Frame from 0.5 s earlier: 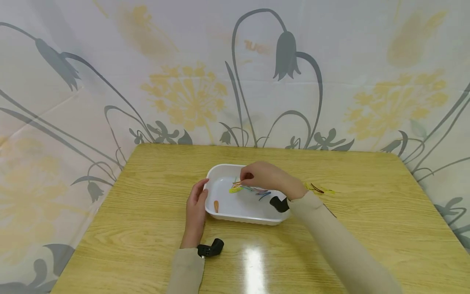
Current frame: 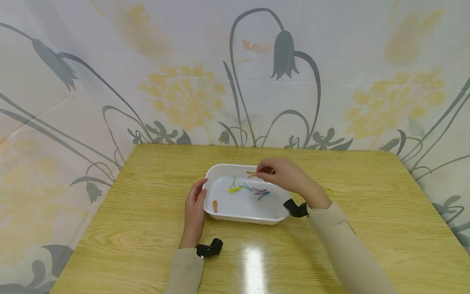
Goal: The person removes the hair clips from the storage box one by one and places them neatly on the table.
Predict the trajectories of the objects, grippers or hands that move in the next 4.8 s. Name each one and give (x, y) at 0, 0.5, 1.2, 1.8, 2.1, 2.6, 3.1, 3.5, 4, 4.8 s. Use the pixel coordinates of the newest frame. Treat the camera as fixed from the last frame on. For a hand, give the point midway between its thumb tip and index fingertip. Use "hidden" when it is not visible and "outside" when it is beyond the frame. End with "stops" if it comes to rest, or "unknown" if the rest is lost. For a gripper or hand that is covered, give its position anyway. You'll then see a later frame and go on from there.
orange hair clip: (252, 175) (273, 172) (292, 169) (300, 172) (303, 176) (308, 179) stops
right hand: (259, 176) (279, 175) (298, 172) (305, 175) (308, 177) (313, 180) (315, 181) (313, 183) (313, 183) (309, 174)

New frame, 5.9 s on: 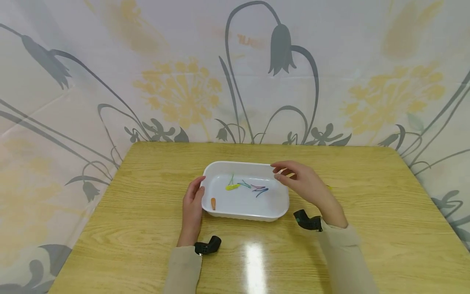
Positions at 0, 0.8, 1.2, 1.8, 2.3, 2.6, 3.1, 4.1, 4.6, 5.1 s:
orange hair clip: (214, 203) (214, 203) (214, 203) (214, 203) (215, 202) (215, 199) (215, 199) (232, 182) (248, 179) (268, 176)
right hand: (275, 172) (245, 181) (230, 187) (217, 199) (218, 202) (220, 202) (222, 198) (238, 183) (252, 181) (271, 180)

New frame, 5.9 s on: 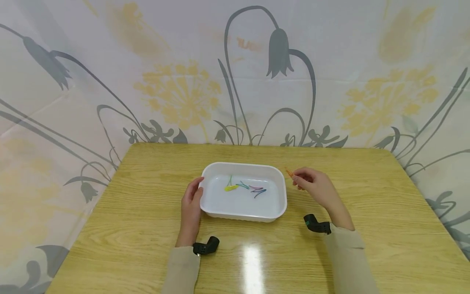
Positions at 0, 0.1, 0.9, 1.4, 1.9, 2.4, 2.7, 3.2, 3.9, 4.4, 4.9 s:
orange hair clip: (290, 173) (292, 173) (300, 179) (308, 184) (311, 185) (311, 186) (310, 185) (309, 185) (309, 189) stops
right hand: (293, 176) (295, 176) (304, 184) (311, 189) (316, 190) (315, 191) (315, 191) (314, 189) (309, 180) (290, 181) (277, 179)

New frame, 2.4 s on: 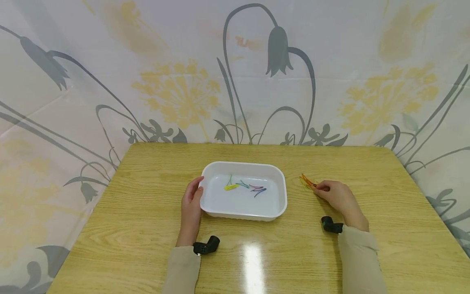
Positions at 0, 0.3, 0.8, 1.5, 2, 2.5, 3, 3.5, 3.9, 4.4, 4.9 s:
dark blue hair clip: (259, 192) (259, 192) (259, 192) (259, 192) (259, 192) (259, 192) (259, 192) (259, 192) (259, 192) (257, 193) (250, 192)
right hand: (315, 190) (315, 190) (315, 188) (309, 178) (290, 180) (277, 178) (259, 181) (255, 183) (257, 185) (261, 191) (257, 190)

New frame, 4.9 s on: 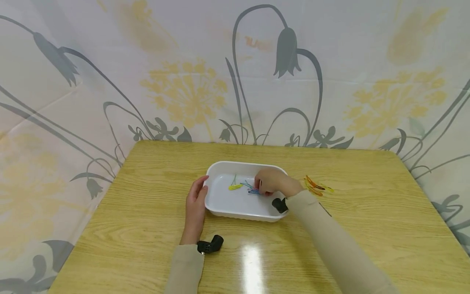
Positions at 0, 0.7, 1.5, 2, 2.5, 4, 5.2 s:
dark blue hair clip: (254, 192) (255, 185) (274, 178) (287, 177) (292, 177) (305, 185) (303, 187)
right hand: (261, 190) (261, 187) (280, 180) (292, 180) (298, 179) (311, 186) (310, 189)

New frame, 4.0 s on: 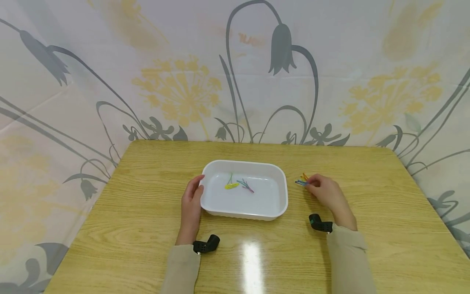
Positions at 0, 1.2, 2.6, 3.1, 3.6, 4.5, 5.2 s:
right hand: (308, 184) (307, 187) (296, 175) (282, 175) (264, 173) (245, 176) (249, 184)

